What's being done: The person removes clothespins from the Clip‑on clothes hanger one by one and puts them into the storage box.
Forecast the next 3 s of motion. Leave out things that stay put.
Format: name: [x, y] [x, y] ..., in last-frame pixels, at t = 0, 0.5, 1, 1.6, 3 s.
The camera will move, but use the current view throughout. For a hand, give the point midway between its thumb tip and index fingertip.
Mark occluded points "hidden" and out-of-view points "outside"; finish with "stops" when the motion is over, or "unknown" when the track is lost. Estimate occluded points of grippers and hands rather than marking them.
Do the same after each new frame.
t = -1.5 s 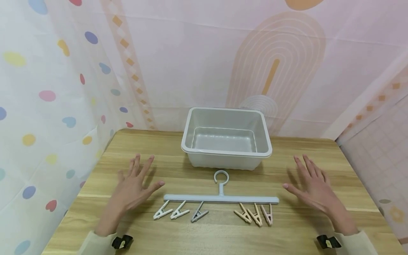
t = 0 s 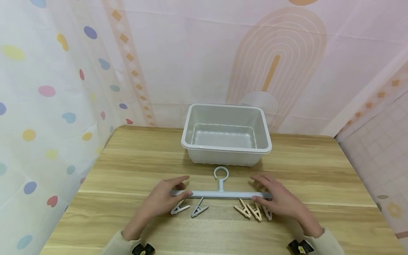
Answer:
pale blue clip hanger: [221, 194] [221, 195] [223, 196] [224, 188] [240, 172]
white clothespin: [180, 208] [182, 209] [184, 209] hidden [204, 175]
gray clothespin: [199, 209] [199, 209] [200, 211] [204, 196] [217, 176]
left hand: [182, 184] [184, 194] [185, 196] [183, 189] [187, 163]
right hand: [240, 186] [238, 195] [241, 196] [242, 193] [250, 176]

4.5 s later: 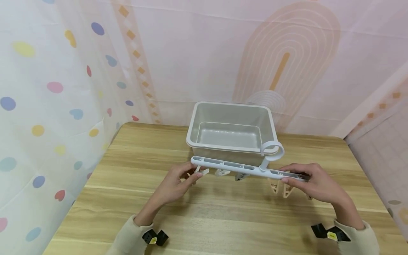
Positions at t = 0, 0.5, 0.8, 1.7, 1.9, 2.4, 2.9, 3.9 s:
white clothespin: [201, 171] [196, 170] [194, 170] [189, 163] [187, 157] [188, 142] [193, 131] [206, 115]
left hand: [194, 172] [189, 172] [187, 172] [184, 166] [182, 161] [183, 147] [187, 135] [198, 121]

